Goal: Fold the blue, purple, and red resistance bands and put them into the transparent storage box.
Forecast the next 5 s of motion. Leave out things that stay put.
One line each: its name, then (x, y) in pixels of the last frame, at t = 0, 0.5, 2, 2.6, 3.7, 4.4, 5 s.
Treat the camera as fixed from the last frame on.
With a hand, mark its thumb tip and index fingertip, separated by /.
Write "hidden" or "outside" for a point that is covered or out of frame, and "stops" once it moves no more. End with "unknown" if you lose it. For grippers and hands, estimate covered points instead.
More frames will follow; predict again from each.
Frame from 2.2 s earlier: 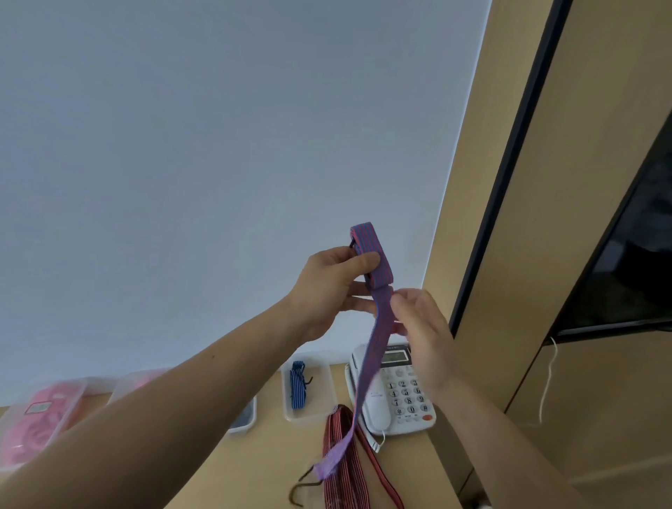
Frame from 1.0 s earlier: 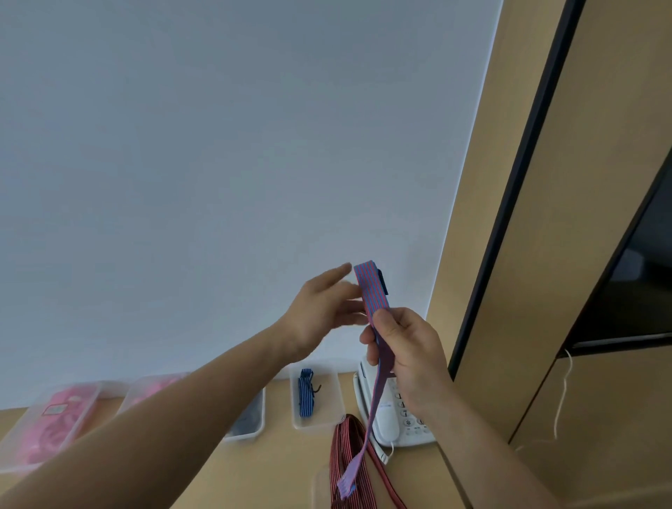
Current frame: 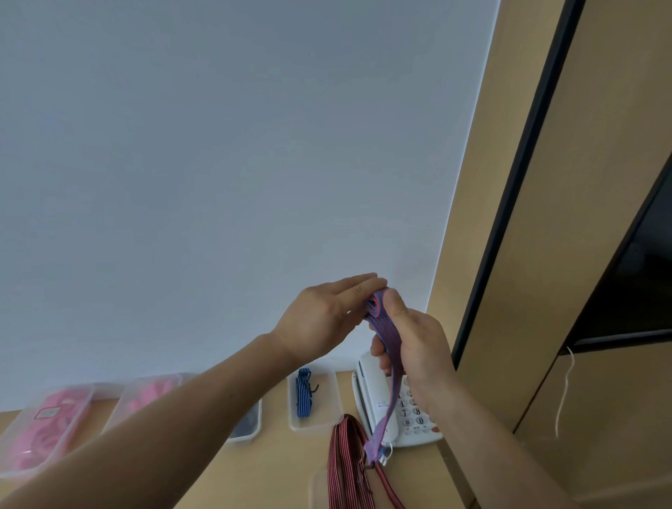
purple striped elastic band with hooks: (383, 323) (381, 305) (379, 295) (372, 281) (366, 304) (377, 308) (342, 298)
left hand: (362, 304)/(379, 279) (374, 278)/(382, 297) (363, 300)/(373, 282) (376, 290)/(367, 267) (361, 286)/(372, 302) (366, 321)/(380, 283) (327, 302)/(342, 299)
right hand: (390, 286)/(368, 326) (379, 312)/(378, 330) (384, 305)/(376, 322) (374, 309)/(372, 338) (372, 305)/(364, 334) (389, 295)/(357, 307) (341, 298)/(347, 278)

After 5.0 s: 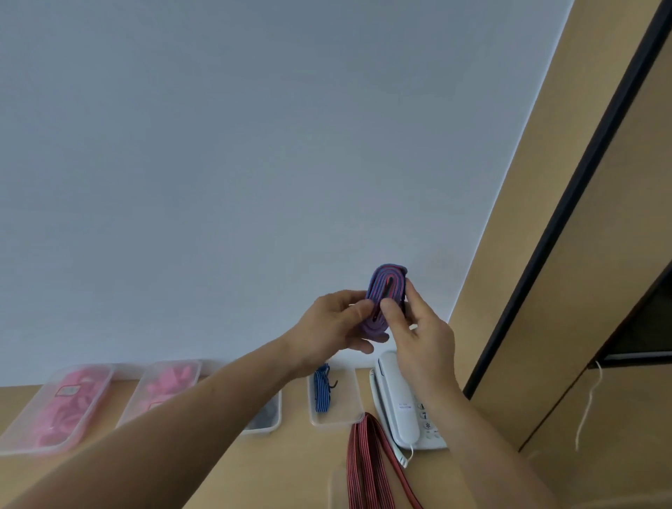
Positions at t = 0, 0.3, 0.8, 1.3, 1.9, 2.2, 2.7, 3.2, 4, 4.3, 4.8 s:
purple striped elastic band with hooks: (384, 299) (349, 308) (351, 364) (342, 382) (336, 387) (336, 377) (339, 383) (344, 394) stops
red striped elastic band with hooks: (370, 464) (370, 464) (370, 464) (370, 464) (370, 464) (370, 464) (370, 464) (370, 464) (382, 479) (392, 475) (414, 430)
left hand: (368, 302)/(381, 300) (332, 317)/(344, 316) (316, 381)/(325, 368) (319, 396)/(330, 384) (318, 393)/(320, 391) (319, 396)/(319, 392) (322, 389)/(326, 372) (350, 434)/(357, 415) (358, 468)/(358, 449) (391, 413)/(386, 410) (400, 414)/(406, 400)
right hand: (384, 300)/(389, 278) (348, 313)/(362, 284) (348, 355)/(353, 344) (339, 370)/(345, 372) (335, 383)/(334, 377) (332, 394)/(334, 379) (340, 383)/(342, 360) (369, 447)/(371, 438) (376, 495)/(388, 499) (405, 412)/(408, 418) (417, 349)/(417, 347)

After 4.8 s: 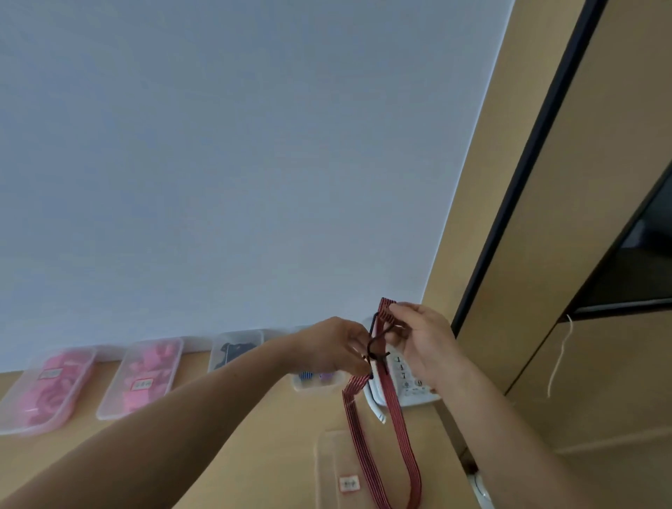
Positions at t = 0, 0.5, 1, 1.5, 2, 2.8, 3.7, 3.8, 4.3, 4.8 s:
red striped elastic band with hooks: (386, 386) (372, 390) (393, 381) (389, 341) (396, 333) (396, 343) (399, 339) (403, 345) (404, 337) (387, 325)
left hand: (369, 371)/(375, 358) (354, 374)/(357, 372) (380, 331)/(388, 302) (378, 257)/(379, 265) (383, 264)/(384, 282) (350, 281)/(378, 264) (373, 259)/(379, 264) (379, 273)/(391, 262) (374, 270)/(380, 249) (369, 251)/(375, 228)
right hand: (386, 309)/(387, 308) (374, 327)/(374, 318) (390, 307)/(385, 303) (385, 287)/(376, 291) (379, 280)/(380, 293) (391, 264)/(369, 295) (391, 282)/(375, 313) (404, 270)/(373, 311) (399, 273)/(378, 296) (379, 292)/(367, 309)

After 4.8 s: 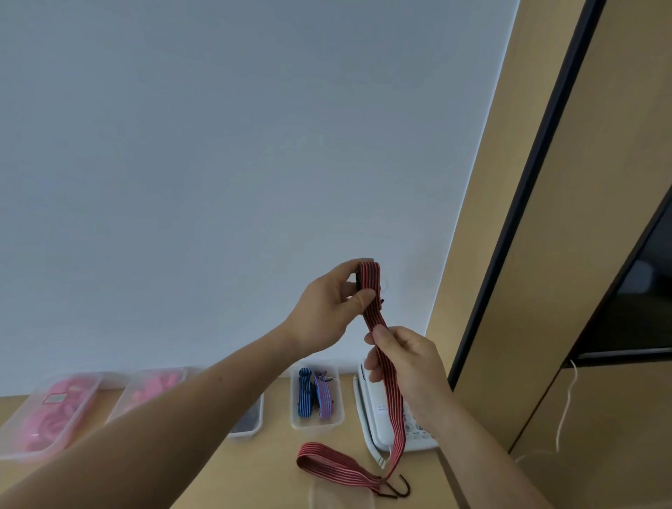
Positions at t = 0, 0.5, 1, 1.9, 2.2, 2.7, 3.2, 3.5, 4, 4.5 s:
red striped elastic band with hooks: (386, 362) (385, 374) (382, 360) (386, 369) (389, 356) (381, 349) (386, 360) (387, 360) (377, 344) (379, 342)
left hand: (368, 290)/(374, 268) (335, 319)/(374, 300) (362, 300)/(373, 314) (343, 320)/(375, 301) (366, 298)/(376, 290) (365, 295)/(367, 277) (357, 321)/(368, 303) (349, 326)/(373, 298) (370, 304)/(378, 309) (371, 316)/(378, 289)
right hand: (377, 329)/(365, 344) (381, 304)/(362, 337) (380, 315)/(368, 340) (383, 306)/(359, 337) (387, 307)/(369, 327) (379, 323)/(365, 342) (387, 315)/(360, 351) (389, 313)/(362, 345) (380, 326)/(364, 356) (385, 326)/(367, 354)

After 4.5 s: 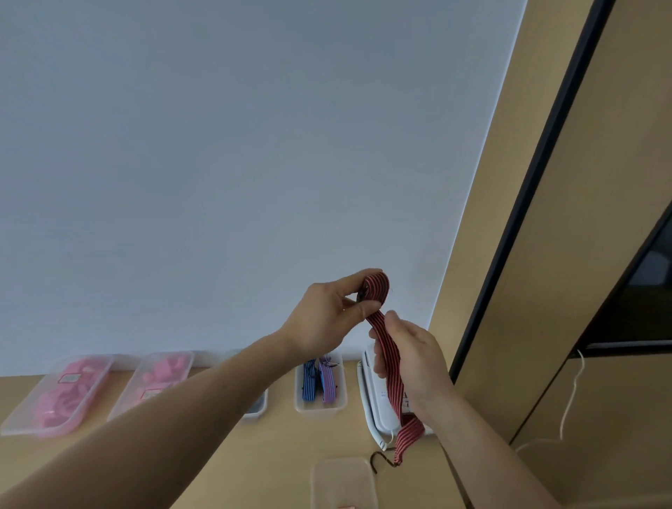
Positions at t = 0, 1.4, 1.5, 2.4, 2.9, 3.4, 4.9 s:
red striped elastic band with hooks: (381, 327) (384, 306) (381, 303) (379, 279) (392, 252) (389, 268) (376, 297)
left hand: (373, 301)/(381, 274) (383, 292)/(385, 284) (380, 289)/(383, 268) (377, 270)/(386, 277) (387, 227)/(397, 235) (392, 255)/(393, 264) (377, 297)/(379, 299)
right hand: (388, 311)/(369, 338) (388, 308)/(376, 335) (390, 304)/(376, 335) (374, 304)/(371, 319) (371, 320)/(373, 309) (401, 284)/(381, 310) (378, 309)/(371, 335)

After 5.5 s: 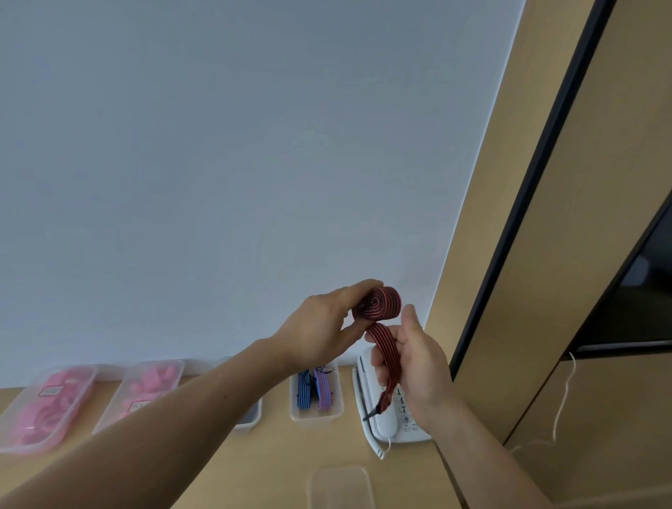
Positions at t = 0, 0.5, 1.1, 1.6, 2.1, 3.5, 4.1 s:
red striped elastic band with hooks: (382, 315) (384, 310) (377, 285) (388, 315) (376, 311) (317, 393) (316, 409)
left hand: (369, 314)/(380, 280) (364, 287)/(376, 303) (378, 298)/(374, 264) (366, 317)/(381, 288) (359, 291)/(365, 289) (306, 407)/(299, 373) (311, 403)/(305, 378)
right hand: (404, 304)/(365, 340) (392, 309)/(373, 324) (376, 331)/(369, 335) (401, 299)/(359, 330) (375, 317)/(366, 317) (316, 392)/(304, 384) (313, 406)/(303, 399)

